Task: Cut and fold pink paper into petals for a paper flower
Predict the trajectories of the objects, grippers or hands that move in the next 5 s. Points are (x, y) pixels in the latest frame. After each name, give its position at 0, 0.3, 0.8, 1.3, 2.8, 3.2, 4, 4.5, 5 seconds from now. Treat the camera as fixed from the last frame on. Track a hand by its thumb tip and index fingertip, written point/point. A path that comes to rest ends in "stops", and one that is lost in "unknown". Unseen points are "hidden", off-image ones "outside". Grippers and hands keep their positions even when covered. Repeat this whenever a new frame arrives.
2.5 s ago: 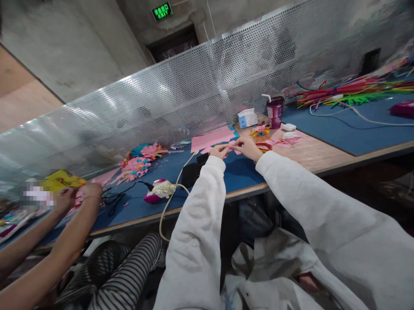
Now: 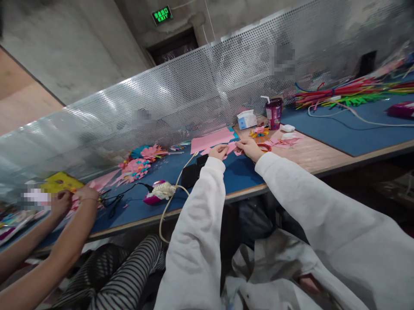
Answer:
right hand: (233, 143)/(235, 149) (230, 146)/(232, 149) (227, 150)/(231, 154) (227, 152)/(229, 155) (227, 154)/(229, 157) (231, 149)/(231, 152) (229, 151)/(233, 155) (229, 150)/(232, 155) (226, 152)/(233, 156)

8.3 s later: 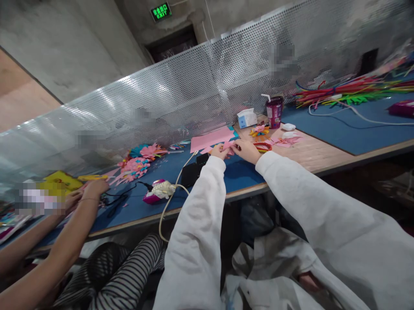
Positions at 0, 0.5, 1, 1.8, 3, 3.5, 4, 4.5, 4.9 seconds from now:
left hand: (229, 148)/(228, 147) (230, 147)/(228, 147) (228, 147)/(228, 147) (227, 143)/(229, 145) (227, 145)/(221, 140) (229, 145)/(226, 147) (225, 142)/(224, 145) (226, 140)/(226, 144) (226, 140)/(220, 143)

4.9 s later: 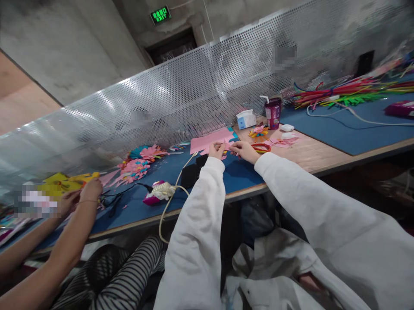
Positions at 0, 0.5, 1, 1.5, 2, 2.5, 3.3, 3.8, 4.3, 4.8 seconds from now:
left hand: (226, 141)/(220, 144) (229, 145)/(224, 146) (230, 144)/(225, 145) (234, 148)/(230, 145) (231, 149)/(230, 147) (230, 150)/(224, 146) (231, 152)/(227, 147) (229, 151)/(226, 146) (229, 148)/(226, 147) (230, 147)/(229, 148)

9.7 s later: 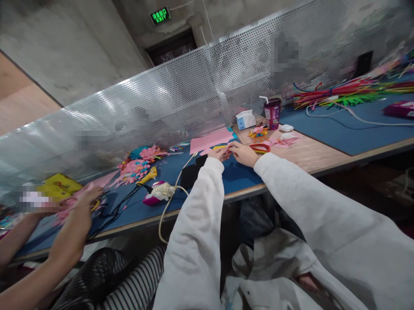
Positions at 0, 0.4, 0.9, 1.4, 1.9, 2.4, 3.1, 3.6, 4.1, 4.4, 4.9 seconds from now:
left hand: (227, 148)/(228, 149) (229, 148)/(228, 147) (232, 149)/(229, 148) (232, 148)/(229, 148) (233, 152)/(230, 151) (234, 153)/(230, 153) (229, 147)/(227, 148) (230, 147)/(226, 149) (231, 147)/(228, 150) (231, 148)/(229, 150) (227, 147)/(227, 148)
right hand: (233, 153)/(227, 152) (236, 148)/(231, 148) (231, 148)/(230, 149) (232, 148)/(230, 149) (232, 148)/(232, 151) (234, 149)/(233, 152) (231, 148)/(233, 148) (230, 147)/(232, 149) (232, 147)/(235, 150) (231, 149)/(234, 152) (231, 149)/(226, 148)

